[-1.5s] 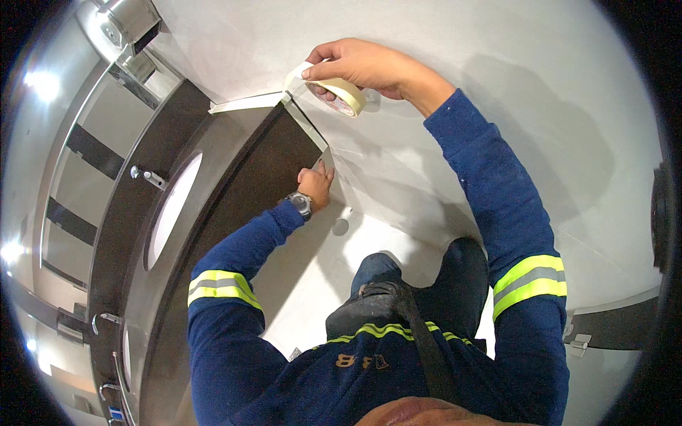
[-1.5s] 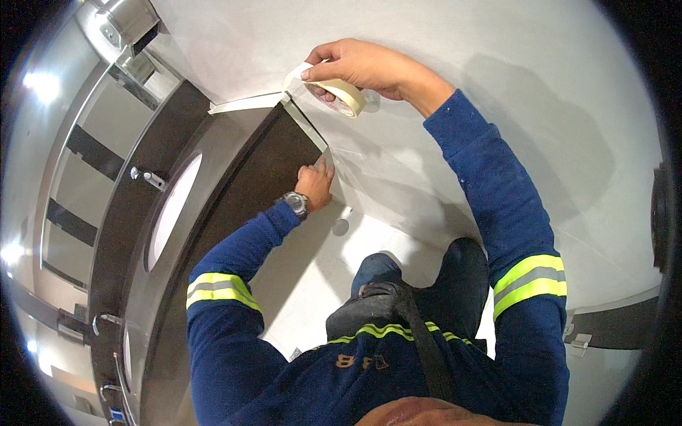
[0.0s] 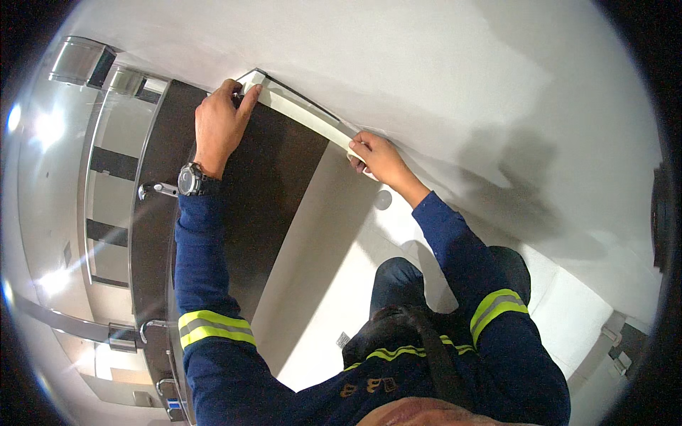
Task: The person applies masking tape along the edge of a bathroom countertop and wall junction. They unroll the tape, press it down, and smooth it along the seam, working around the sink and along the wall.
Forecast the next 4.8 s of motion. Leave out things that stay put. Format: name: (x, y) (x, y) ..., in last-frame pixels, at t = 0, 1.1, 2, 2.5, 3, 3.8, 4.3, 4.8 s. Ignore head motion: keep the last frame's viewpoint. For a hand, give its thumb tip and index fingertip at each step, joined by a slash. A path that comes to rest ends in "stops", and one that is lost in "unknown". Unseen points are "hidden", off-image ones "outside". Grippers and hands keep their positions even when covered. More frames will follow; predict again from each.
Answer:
roll of masking tape: (362, 165) (347, 151) (338, 151) (339, 149) (341, 155) (341, 154) (339, 156) (333, 177)
left hand: (256, 86)/(237, 93) (252, 91)/(238, 95) (252, 90)/(238, 97) (252, 90)/(237, 96) (250, 90)/(237, 91) (311, 160)/(306, 106) (316, 174)/(330, 129) (313, 169)/(334, 136)
right hand: (349, 142)/(350, 150) (336, 138)/(339, 146) (328, 135)/(331, 147) (329, 134)/(332, 145) (326, 133)/(326, 140) (329, 138)/(329, 146) (328, 135)/(326, 143) (327, 154)/(321, 160)

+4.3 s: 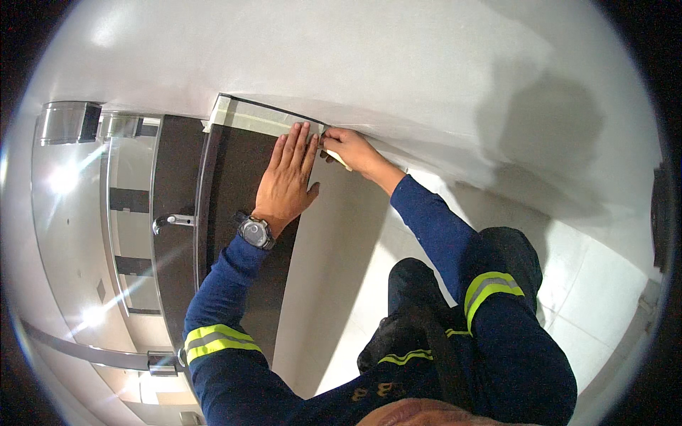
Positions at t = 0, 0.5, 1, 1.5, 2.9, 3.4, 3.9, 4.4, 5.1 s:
roll of masking tape: (337, 158) (338, 180) (386, 191) (186, 262) (49, 154) (168, 120) (156, 133) (144, 156) (151, 119)
left hand: (314, 182)/(317, 133) (311, 177)/(324, 139) (362, 178)/(352, 139) (230, 295)/(257, 196) (177, 125)/(180, 124) (212, 111)/(215, 113) (212, 130)/(213, 128) (216, 126)/(218, 123) (210, 110)/(212, 110)
right hand: (320, 139)/(321, 146) (327, 157)/(322, 163) (369, 177)/(372, 174) (217, 304)/(208, 152) (69, 169)/(80, 143) (190, 136)/(198, 119) (178, 159)/(184, 136) (159, 183)/(162, 163) (176, 132)/(180, 115)

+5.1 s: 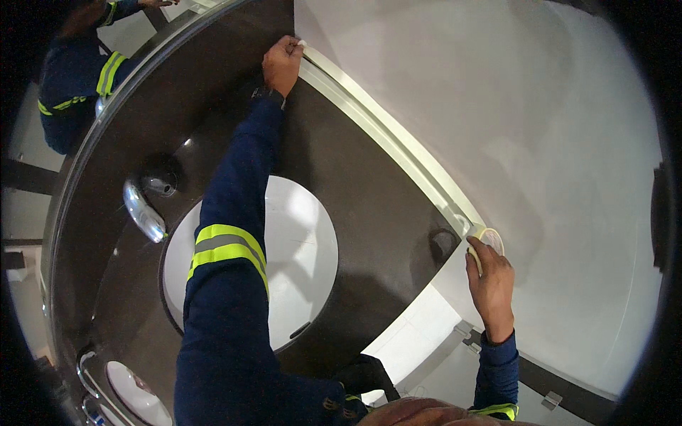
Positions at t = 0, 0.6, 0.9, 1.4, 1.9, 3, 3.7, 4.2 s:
roll of masking tape: (486, 246) (470, 237) (439, 255) (426, 257) (426, 257) (441, 255) (470, 231) (465, 227)
left hand: (302, 45)/(297, 43) (301, 44)/(294, 41) (293, 48)/(290, 47) (317, 80)/(321, 75) (266, 63)/(263, 47) (297, 43)/(295, 43) (292, 41)/(289, 36) (291, 40)/(285, 33)
right hand: (470, 256)/(471, 238) (457, 244)/(460, 228) (429, 266)/(440, 243) (353, 125)/(368, 80) (332, 92)/(342, 93) (430, 287)/(439, 270) (464, 252)/(470, 250) (457, 249)/(465, 247)

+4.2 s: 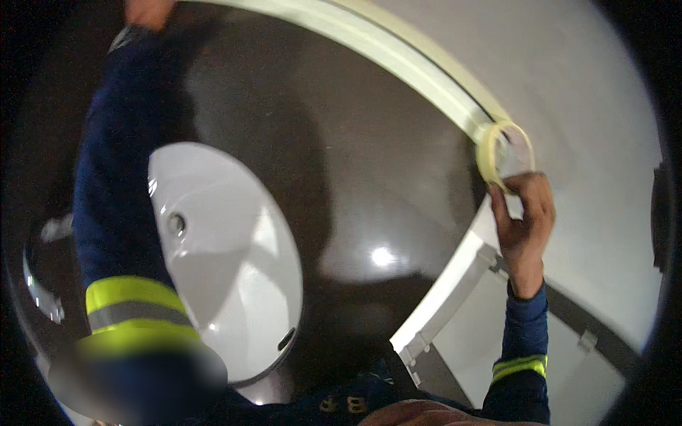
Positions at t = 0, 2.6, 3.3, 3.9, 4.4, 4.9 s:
roll of masking tape: (505, 155) (535, 183) stops
right hand: (492, 187)/(506, 185) (525, 179)/(530, 161) (536, 182)/(536, 162) (535, 183)/(536, 162) stops

